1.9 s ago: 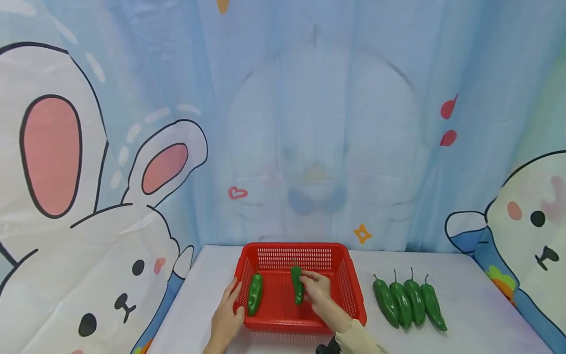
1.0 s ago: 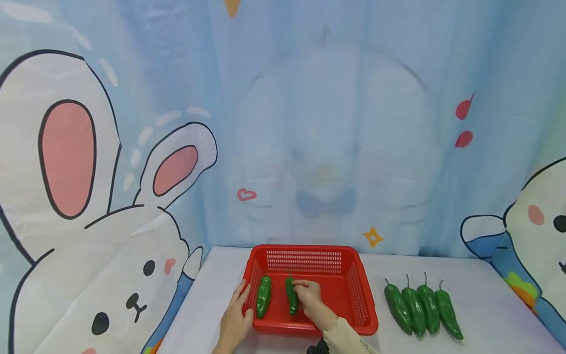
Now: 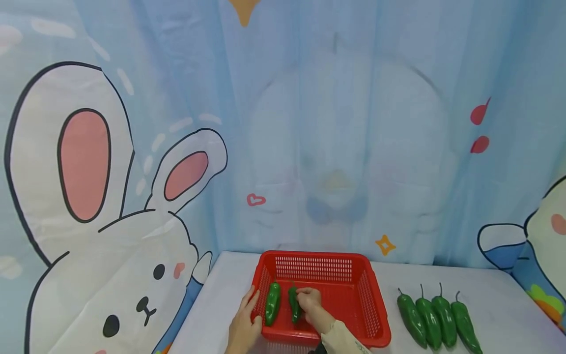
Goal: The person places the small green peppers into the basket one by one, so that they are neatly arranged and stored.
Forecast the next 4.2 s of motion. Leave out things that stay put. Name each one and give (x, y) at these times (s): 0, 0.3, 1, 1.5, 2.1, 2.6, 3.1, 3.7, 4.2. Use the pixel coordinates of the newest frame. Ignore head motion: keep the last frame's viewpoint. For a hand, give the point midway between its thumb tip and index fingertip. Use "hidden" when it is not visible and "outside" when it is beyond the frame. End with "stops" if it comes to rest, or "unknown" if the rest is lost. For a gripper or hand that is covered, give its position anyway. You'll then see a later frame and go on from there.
right hand: (313, 292) (313, 291) (311, 292) (309, 293) (309, 294) (308, 290) (307, 290) (321, 284) (326, 281)

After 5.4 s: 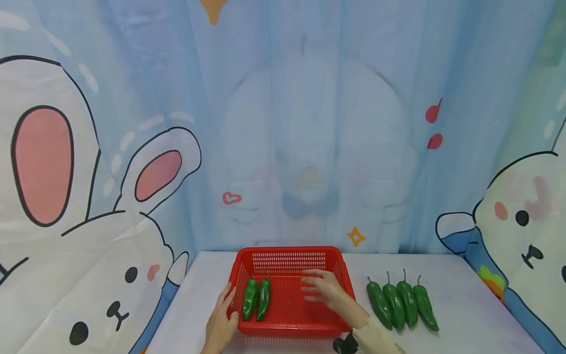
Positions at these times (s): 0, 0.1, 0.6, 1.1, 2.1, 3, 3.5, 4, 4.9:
right hand: (319, 273) (320, 273) (338, 270) (359, 266) (394, 267) (430, 269) (449, 285) (441, 291) (436, 292)

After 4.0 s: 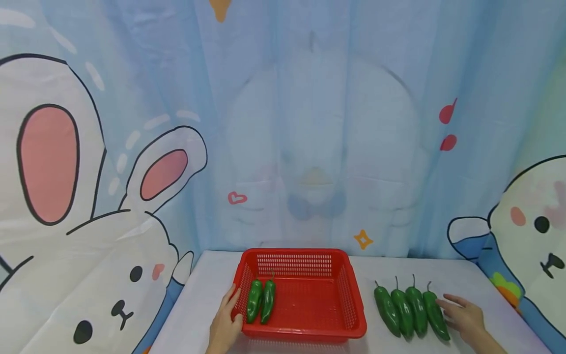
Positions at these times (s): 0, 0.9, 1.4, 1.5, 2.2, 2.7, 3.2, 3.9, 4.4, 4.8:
green pepper: (435, 314) (434, 313) (435, 314) (436, 313) (440, 305) (431, 299) (412, 292) (389, 284) (373, 279) (357, 278)
right hand: (452, 298) (447, 300) (449, 300) (450, 300) (456, 293) (445, 286) (429, 278) (406, 270) (389, 265) (374, 263)

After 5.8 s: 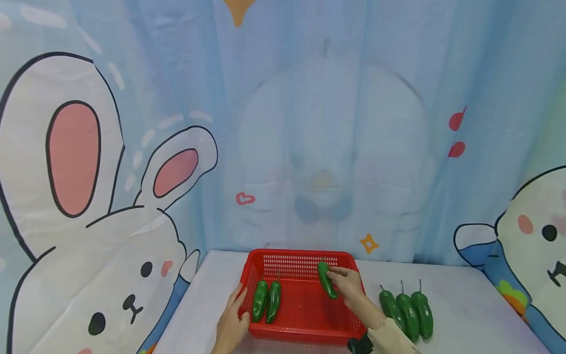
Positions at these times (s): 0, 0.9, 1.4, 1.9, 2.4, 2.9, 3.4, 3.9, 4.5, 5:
green pepper: (326, 279) (304, 288) (301, 292) (296, 294) (292, 297) (289, 301) (284, 303) stops
right hand: (343, 267) (323, 275) (319, 280) (315, 281) (310, 283) (308, 287) (308, 289) (308, 288) (315, 283) (320, 280)

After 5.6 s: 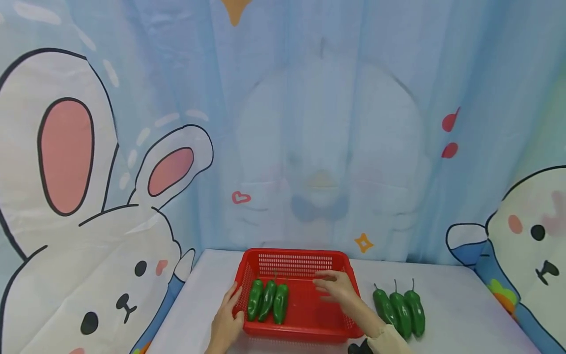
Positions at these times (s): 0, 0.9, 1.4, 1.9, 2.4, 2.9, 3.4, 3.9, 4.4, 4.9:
right hand: (330, 274) (367, 268) (382, 269) (404, 273) (426, 278) (430, 284) (427, 291) (428, 297) (432, 298) (436, 296)

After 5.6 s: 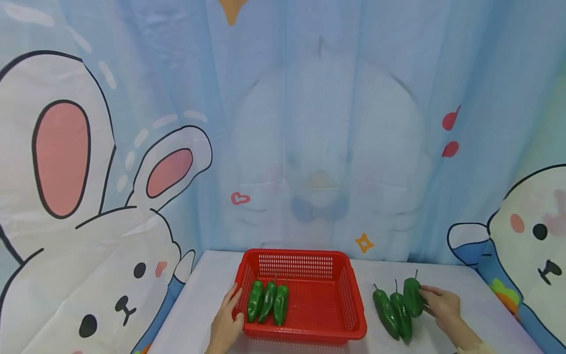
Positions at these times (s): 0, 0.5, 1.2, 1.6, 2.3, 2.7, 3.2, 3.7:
green pepper: (413, 297) (398, 286) (370, 276) (353, 276) (318, 285) (308, 294) (299, 300) (294, 303)
right hand: (433, 288) (419, 275) (390, 263) (374, 264) (339, 271) (330, 281) (322, 289) (318, 292)

